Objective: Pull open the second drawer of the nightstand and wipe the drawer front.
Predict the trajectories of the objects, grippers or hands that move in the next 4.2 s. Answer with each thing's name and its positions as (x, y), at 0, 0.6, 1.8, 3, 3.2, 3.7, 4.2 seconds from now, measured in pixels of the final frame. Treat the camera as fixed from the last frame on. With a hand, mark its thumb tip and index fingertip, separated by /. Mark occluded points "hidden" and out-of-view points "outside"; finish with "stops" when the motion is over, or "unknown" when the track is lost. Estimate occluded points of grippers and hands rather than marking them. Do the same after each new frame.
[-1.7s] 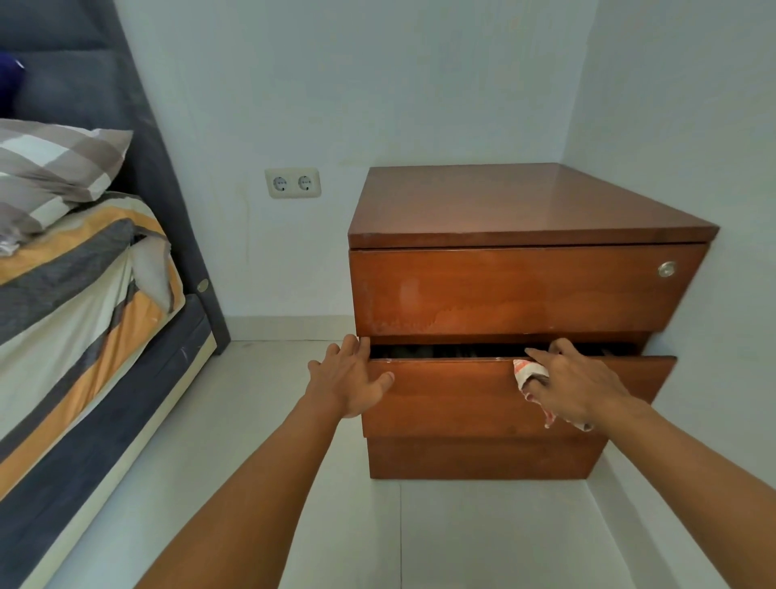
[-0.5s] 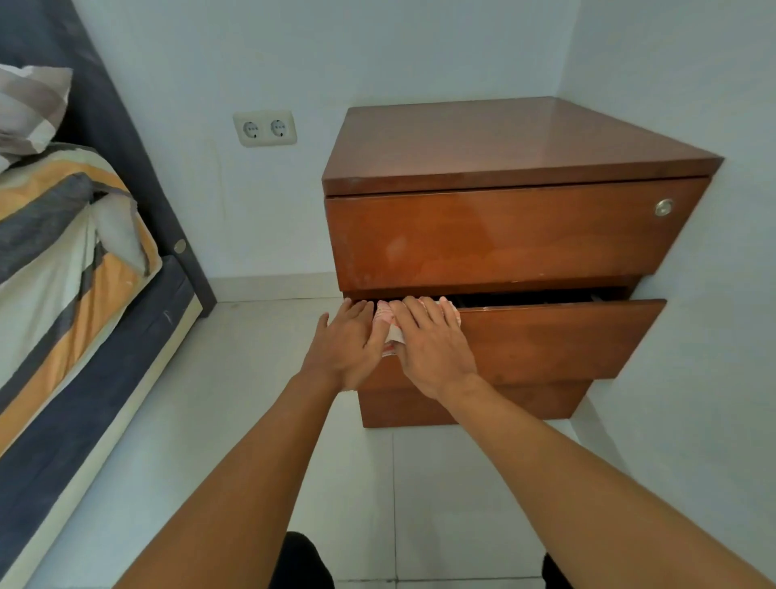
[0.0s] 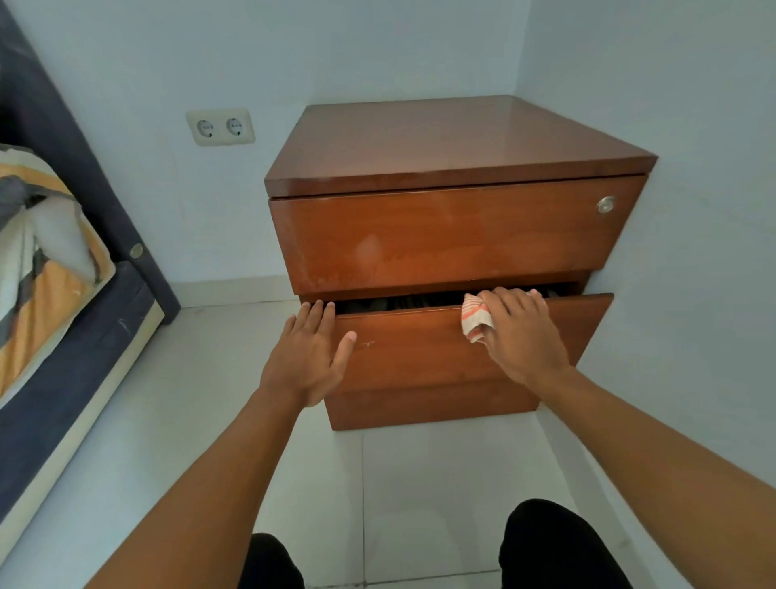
white and red patterned cloth: (479, 316) (562, 311) (450, 316) (552, 321) (555, 316) (386, 354) (526, 346)
left hand: (349, 330)/(329, 301) (352, 335)/(337, 303) (345, 342)/(332, 302) (369, 349)/(333, 305) stops
right hand: (485, 330)/(484, 297) (581, 331)/(579, 301) (459, 339)/(462, 293) (546, 333)/(578, 293) (557, 333)/(582, 296) (364, 374)/(370, 342) (518, 359)/(542, 325)

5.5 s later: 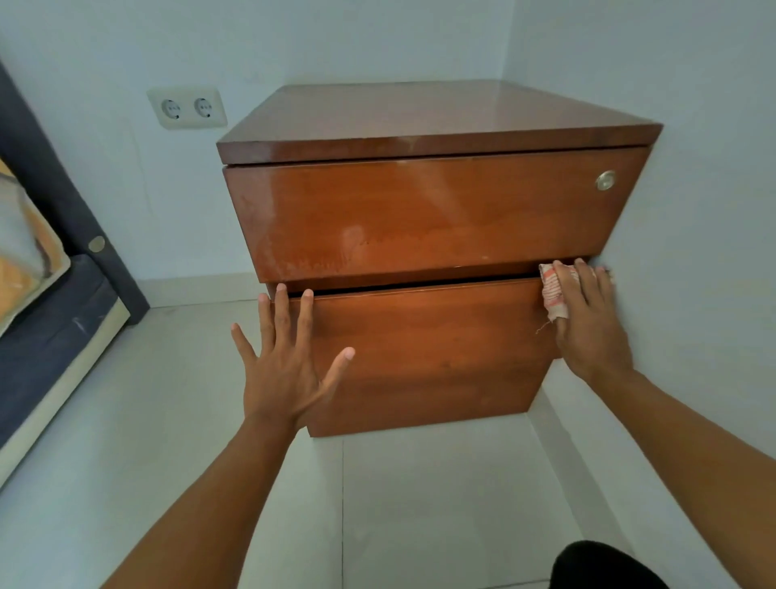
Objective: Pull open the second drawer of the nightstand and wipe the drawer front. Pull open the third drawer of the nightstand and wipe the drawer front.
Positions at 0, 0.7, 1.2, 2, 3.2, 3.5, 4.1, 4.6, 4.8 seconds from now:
white and red patterned cloth: (557, 290) (492, 290) (487, 301) (534, 293) (438, 395) (439, 405) (447, 405) (361, 366) (322, 407)
brown wooden drawer: (421, 400) (421, 400) (421, 400) (421, 400) (421, 400) (407, 401) (409, 410) (426, 409) (406, 412)
left hand: (349, 347)/(304, 294) (346, 341)/(305, 287) (347, 341)/(304, 287) (347, 346)/(303, 287) (346, 400)/(315, 359) (337, 407)/(305, 374) (339, 413)/(310, 370) (329, 418)/(304, 380) (320, 424)/(304, 385)
right hand: (564, 309)/(563, 267) (507, 309)/(495, 265) (459, 328)/(491, 269) (527, 303)/(549, 263) (453, 417)/(446, 363) (449, 424)/(444, 363) (453, 410)/(446, 359) (374, 374)/(354, 351) (330, 429)/(318, 384)

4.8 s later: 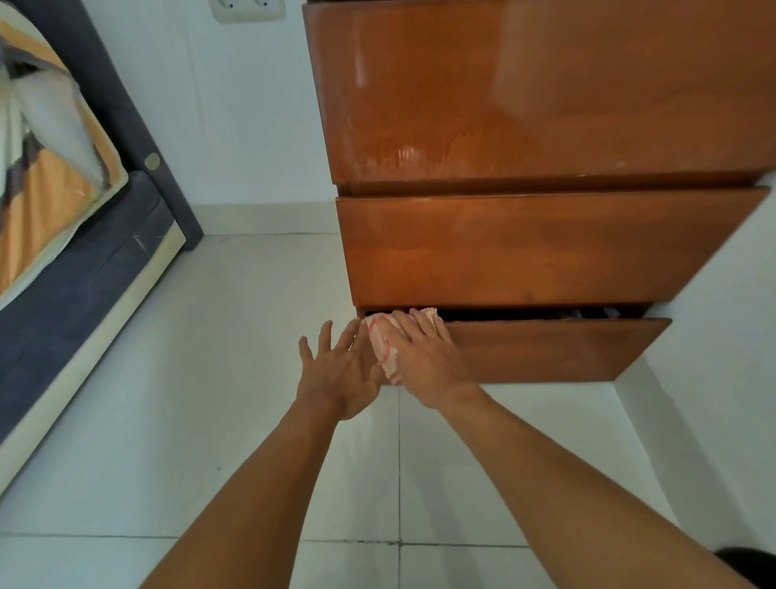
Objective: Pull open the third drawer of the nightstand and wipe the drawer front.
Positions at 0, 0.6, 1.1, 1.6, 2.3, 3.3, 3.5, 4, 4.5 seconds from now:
white and red patterned cloth: (387, 341) (465, 336) (596, 334) (611, 329) (430, 327) (604, 331) (452, 339) (497, 343) (616, 340)
brown wooden drawer: (497, 351) (547, 346) (519, 346) (506, 348) (499, 355) (497, 373) (503, 373) (472, 366) (502, 367)
left hand: (386, 358)/(368, 316) (452, 347)/(422, 313) (463, 346)/(432, 311) (426, 349)/(395, 313) (414, 367)/(392, 321) (423, 367)/(397, 319) (413, 364)/(394, 319) stops
right hand: (394, 365)/(383, 316) (469, 345)/(473, 315) (604, 334)/(612, 319) (631, 336)/(626, 319) (415, 349)/(425, 312) (603, 346)/(622, 315) (450, 361)/(461, 329) (481, 355)/(511, 326) (608, 358)/(637, 326)

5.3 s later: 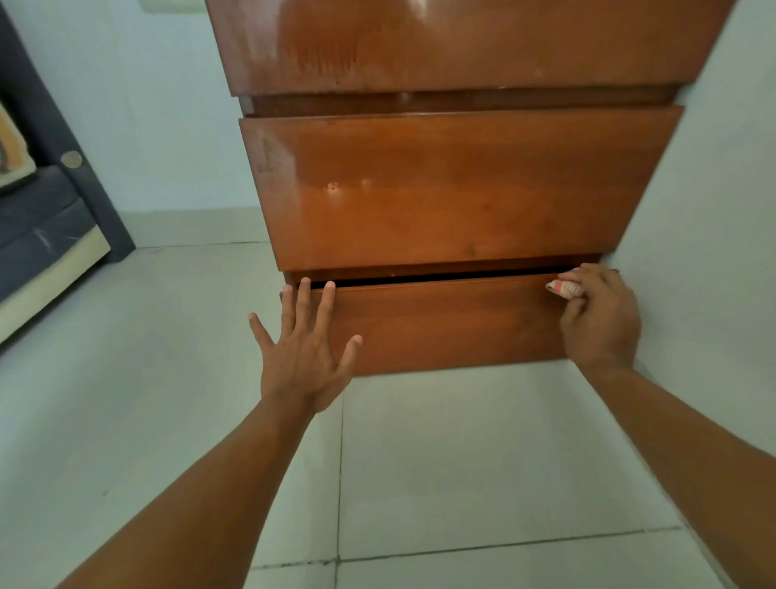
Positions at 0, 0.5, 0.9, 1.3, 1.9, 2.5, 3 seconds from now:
white and red patterned cloth: (566, 289) (502, 346) (490, 339) (495, 294) hidden hidden outside
brown wooden drawer: (446, 323) (445, 326) (440, 314) (432, 298) stops
left hand: (358, 329)/(326, 282) (386, 347)/(350, 296) (382, 338)/(350, 290) (410, 330)/(389, 258) unknown
right hand: (583, 302)/(568, 270) (510, 362)/(508, 289) (491, 351)/(500, 282) (520, 324)/(508, 216) unknown

